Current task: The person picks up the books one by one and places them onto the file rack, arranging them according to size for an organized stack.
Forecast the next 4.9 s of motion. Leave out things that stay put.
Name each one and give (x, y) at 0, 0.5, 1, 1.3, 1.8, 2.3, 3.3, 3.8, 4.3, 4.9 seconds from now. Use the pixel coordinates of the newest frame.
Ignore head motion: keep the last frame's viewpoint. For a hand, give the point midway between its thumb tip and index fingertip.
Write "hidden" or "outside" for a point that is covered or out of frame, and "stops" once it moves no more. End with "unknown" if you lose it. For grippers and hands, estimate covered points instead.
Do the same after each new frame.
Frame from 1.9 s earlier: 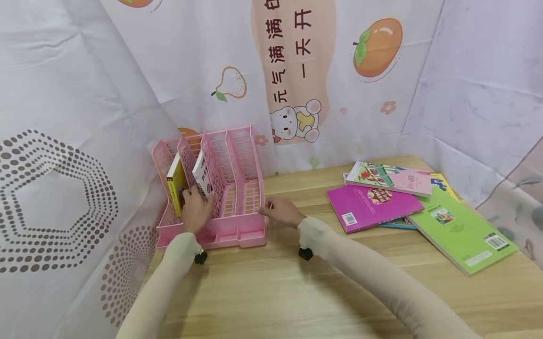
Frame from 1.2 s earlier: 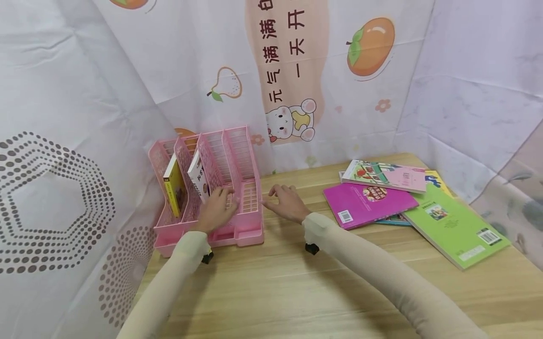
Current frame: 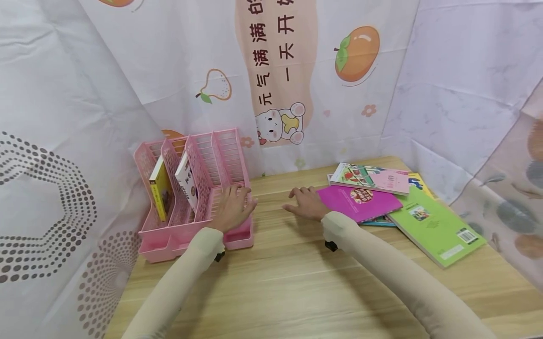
pink illustrated picture book: (370, 178) (370, 178) (370, 178) (370, 178) (370, 178) (370, 178) (371, 176) (380, 175) (388, 170) (361, 178)
left hand: (258, 196) (273, 197) (290, 200) (297, 202) stops
right hand: (292, 203) (305, 200) (318, 198) (332, 195) (367, 193) (394, 191) (398, 183) (413, 182) (426, 175) (402, 169)

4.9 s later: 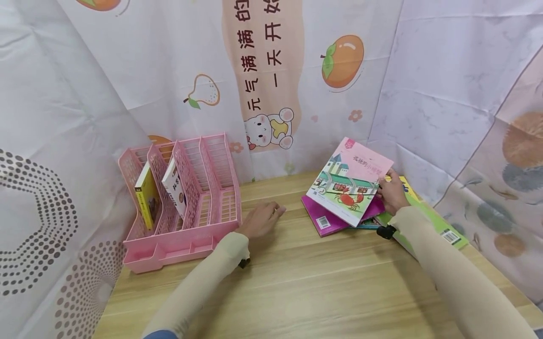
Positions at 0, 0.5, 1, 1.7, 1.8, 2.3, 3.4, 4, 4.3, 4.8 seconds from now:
pink illustrated picture book: (350, 181) (338, 189) (325, 201) (316, 195) (313, 193) (292, 178) (255, 160) (234, 159) (224, 159) (210, 163)
left hand: (288, 210) (309, 227) (323, 235) (309, 233) (307, 232) (289, 227) (264, 207) (248, 201) (239, 201) (225, 193)
right hand: (388, 172) (369, 173) (352, 175) (346, 183) (344, 185) (329, 200) (306, 198) (291, 201) (283, 207) (271, 213)

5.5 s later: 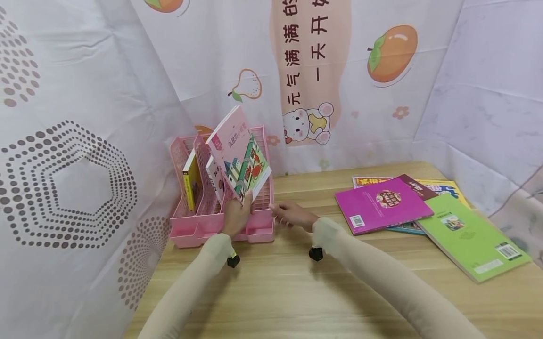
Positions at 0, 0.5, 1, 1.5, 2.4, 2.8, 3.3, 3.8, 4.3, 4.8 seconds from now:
pink illustrated picture book: (238, 156) (231, 159) (221, 159) (182, 150) (172, 156) (190, 159) (204, 160) (207, 165) (204, 166) (210, 167)
left hand: (256, 196) (248, 193) (236, 195) (206, 179) (194, 184) (205, 200) (211, 202) (216, 202) (214, 195) (218, 193)

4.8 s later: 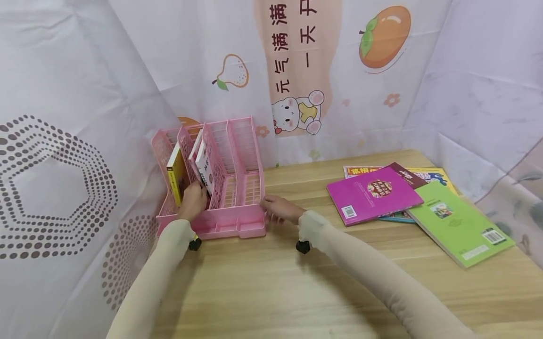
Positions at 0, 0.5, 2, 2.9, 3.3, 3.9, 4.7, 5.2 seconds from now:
magenta book: (374, 195) (374, 195) (374, 195) (374, 195) (375, 198) (369, 197) (358, 185) (334, 180)
left hand: (206, 189) (203, 180) (304, 199) (330, 211) (331, 213) (328, 214) (320, 207) (308, 202)
right hand: (265, 208) (271, 203) (322, 192) (385, 188) (413, 190) (406, 189) (391, 176) (371, 176)

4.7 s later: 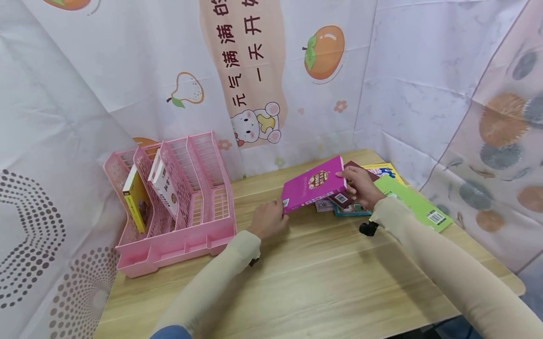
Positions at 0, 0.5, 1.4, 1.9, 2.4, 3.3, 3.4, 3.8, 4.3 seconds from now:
magenta book: (314, 185) (293, 183) (277, 167) (251, 163) (235, 159) (203, 164) (200, 165) (190, 171) (173, 169)
left hand: (287, 211) (275, 208) (274, 207) (258, 200) (245, 197) (215, 198) (213, 201) (203, 206) (191, 204)
right hand: (345, 174) (328, 175) (310, 194) (295, 202) (285, 205) (261, 216) (258, 217) (246, 219) (232, 220)

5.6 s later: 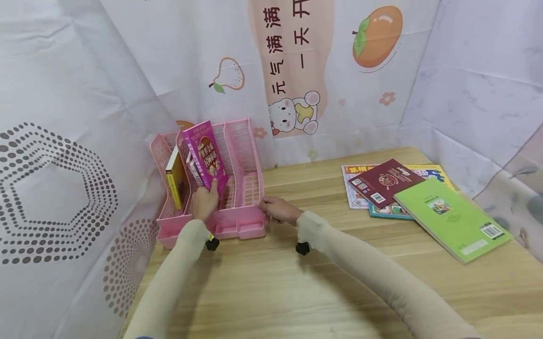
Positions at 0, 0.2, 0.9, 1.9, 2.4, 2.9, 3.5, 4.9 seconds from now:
magenta book: (206, 160) (214, 172) (215, 168) stops
left hand: (218, 189) (219, 185) (219, 184) (250, 176) (279, 180) (298, 187) (308, 193) (325, 197)
right hand: (264, 210) (265, 209) (264, 209) (289, 193) (306, 191) (322, 192) (343, 195) (405, 205)

